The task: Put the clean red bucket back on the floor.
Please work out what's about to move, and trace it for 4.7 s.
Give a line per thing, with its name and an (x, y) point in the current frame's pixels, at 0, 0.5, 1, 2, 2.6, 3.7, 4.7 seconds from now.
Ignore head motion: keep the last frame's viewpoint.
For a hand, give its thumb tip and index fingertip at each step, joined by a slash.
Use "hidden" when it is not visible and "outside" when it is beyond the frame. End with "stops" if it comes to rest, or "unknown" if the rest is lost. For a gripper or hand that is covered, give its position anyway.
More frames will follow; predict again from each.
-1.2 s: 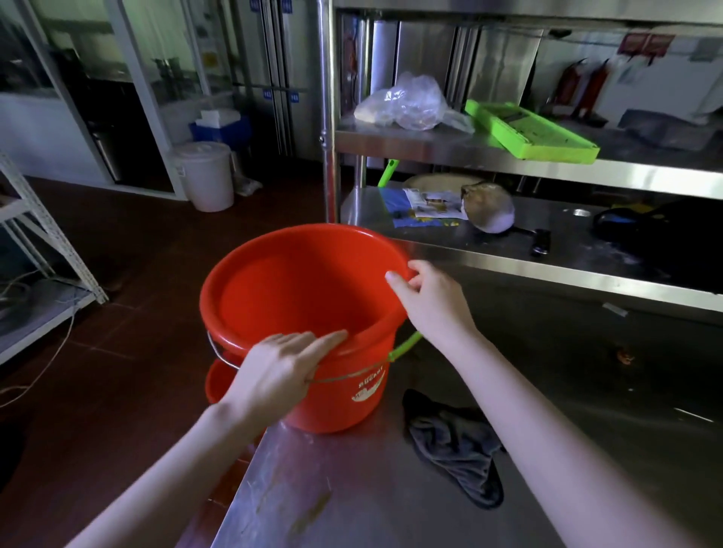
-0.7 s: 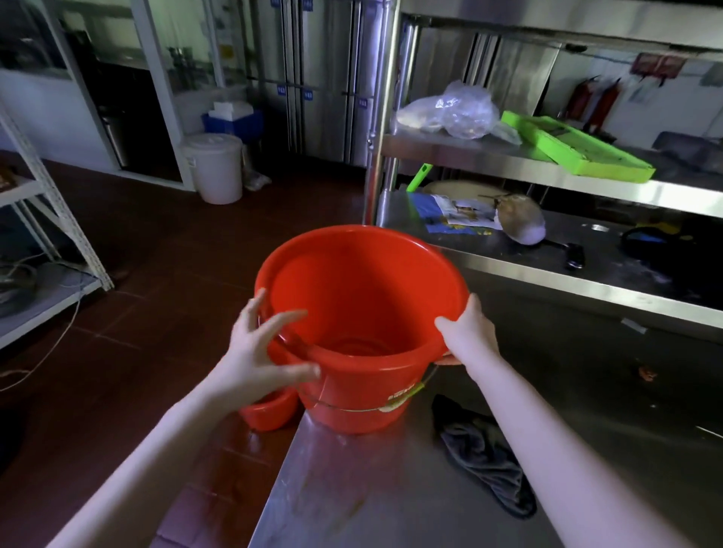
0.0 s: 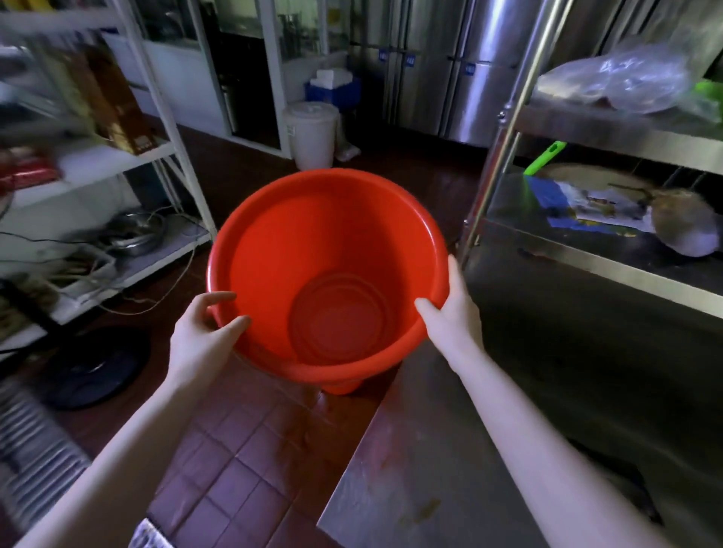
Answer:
red plastic bucket: (330, 277) (277, 332) (281, 393) (300, 446) (301, 441) (323, 479) (323, 479)
red plastic bucket: (340, 386) (340, 386) (340, 386) (340, 386) (340, 386) (340, 386) (365, 353)
left hand: (248, 319)/(237, 293) (185, 354)/(184, 328) (192, 385)/(197, 367) (248, 436)/(251, 430) (259, 427)/(259, 416) (296, 364)/(296, 355) (331, 363)/(334, 357)
right hand: (421, 297)/(454, 253) (338, 327)/(356, 288) (318, 381)/(336, 354) (339, 442)/(348, 426) (327, 450)/(327, 452) (338, 374)/(341, 367) (369, 391)/(377, 385)

